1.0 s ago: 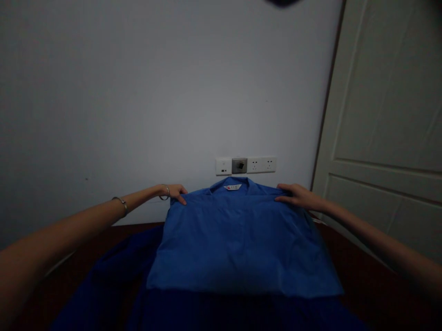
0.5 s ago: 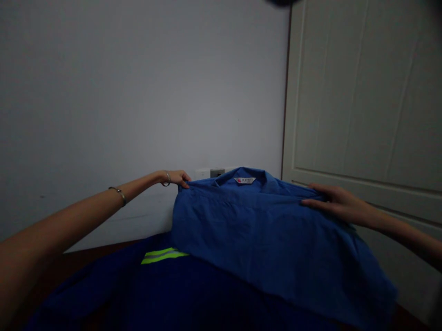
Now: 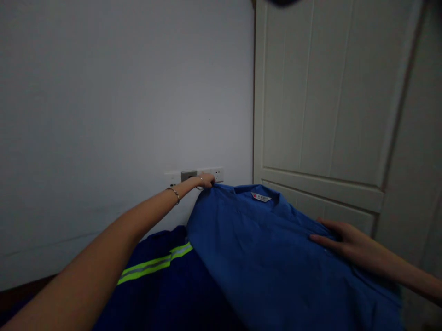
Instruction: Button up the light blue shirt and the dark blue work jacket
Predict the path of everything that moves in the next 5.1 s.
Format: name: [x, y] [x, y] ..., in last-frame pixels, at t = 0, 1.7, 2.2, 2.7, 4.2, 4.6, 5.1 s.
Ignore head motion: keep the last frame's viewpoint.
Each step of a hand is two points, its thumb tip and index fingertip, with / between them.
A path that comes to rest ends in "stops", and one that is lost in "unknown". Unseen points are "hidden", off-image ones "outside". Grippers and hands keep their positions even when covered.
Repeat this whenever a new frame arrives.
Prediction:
light blue shirt: [280, 262] [305, 281] [289, 270] [274, 260] stops
dark blue work jacket with reflective stripes: [169, 299] [169, 299] [169, 299] [169, 299] outside outside outside
left hand: [209, 186]/[212, 187] [225, 223]/[222, 222] unknown
right hand: [311, 237]/[308, 238] outside/[315, 311] unknown

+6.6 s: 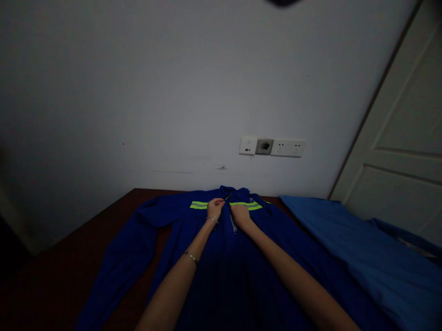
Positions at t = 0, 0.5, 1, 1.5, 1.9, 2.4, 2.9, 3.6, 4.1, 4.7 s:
dark blue work jacket with reflective stripes: [227, 264] [234, 263] stops
left hand: [224, 202]/[224, 201] [232, 206]/[233, 205] [236, 207]/[237, 207] [235, 209]/[237, 208] [235, 214]/[235, 212] [235, 209]/[237, 208] [236, 210]/[238, 209] [235, 210]/[237, 211] stops
right hand: [232, 211]/[231, 211] [246, 203]/[243, 205] [241, 206]/[239, 209] [240, 212]/[240, 206] [242, 211]/[238, 206] [244, 210]/[238, 206] [243, 211]/[237, 207] [239, 210]/[237, 209] stops

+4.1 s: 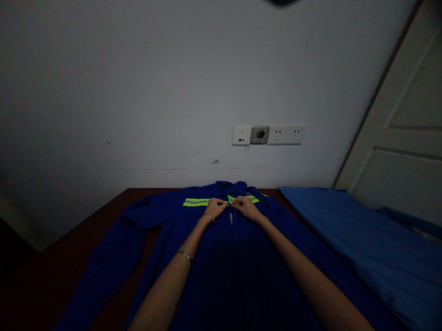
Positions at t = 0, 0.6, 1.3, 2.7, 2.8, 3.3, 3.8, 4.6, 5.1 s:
right hand: [233, 206]/[232, 206] [232, 206]/[231, 206] [232, 205]/[231, 206] [233, 204]/[227, 200] [233, 204]/[228, 199] [233, 203]/[231, 196] [234, 203]/[233, 197] [234, 204]/[233, 196] [233, 204]/[233, 200]

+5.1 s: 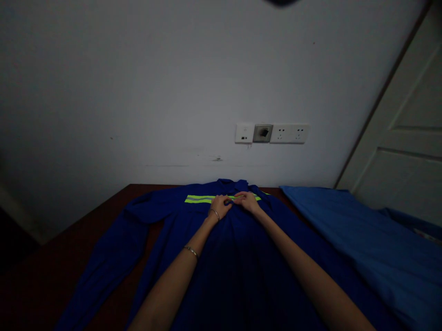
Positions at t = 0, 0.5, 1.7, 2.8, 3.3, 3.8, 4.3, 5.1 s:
dark blue work jacket with reflective stripes: [230, 257] [228, 257] [216, 265] stops
left hand: [231, 205]/[231, 201] [230, 205]/[231, 202] [198, 210]/[202, 210] [201, 213]/[203, 211] [202, 212]/[204, 214] [202, 209]/[204, 209] stops
right hand: [234, 202]/[234, 198] [234, 198]/[233, 197] [213, 207]/[209, 206] [212, 204]/[208, 201] [211, 205]/[207, 201] [211, 204]/[207, 200] [209, 204]/[206, 201] [210, 207]/[208, 200]

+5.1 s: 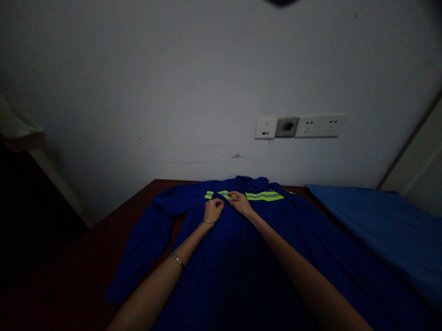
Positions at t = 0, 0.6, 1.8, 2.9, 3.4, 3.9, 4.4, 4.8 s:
right hand: [229, 203]/[228, 196] [227, 203]/[224, 196] [226, 203]/[224, 197] [226, 202]/[226, 192] [225, 201]/[225, 191] [223, 199]/[224, 191] [223, 199]/[224, 192] [234, 195]/[230, 188]

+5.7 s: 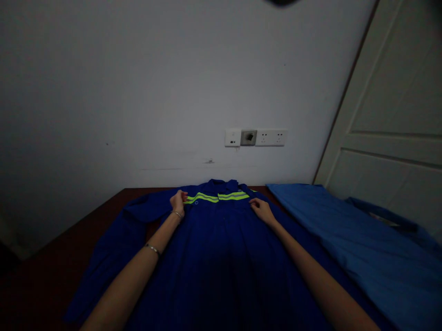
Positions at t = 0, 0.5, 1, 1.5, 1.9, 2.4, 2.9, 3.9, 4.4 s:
dark blue work jacket with reflective stripes: [218, 257] [222, 254] stops
left hand: [183, 192]/[188, 193] [248, 205]/[249, 200] [246, 205]/[249, 202] [241, 198]/[244, 198] [242, 197]/[245, 197] [239, 196]/[241, 191] [252, 207]/[254, 206] [245, 202]/[248, 202] [243, 199]/[246, 200]
right hand: [253, 205]/[249, 203] [254, 202]/[252, 200] [255, 201]/[252, 200] [251, 205]/[249, 205] [254, 199]/[248, 193] [247, 194]/[246, 195] [248, 192]/[247, 193] [248, 195]/[249, 199] [247, 196]/[248, 200]

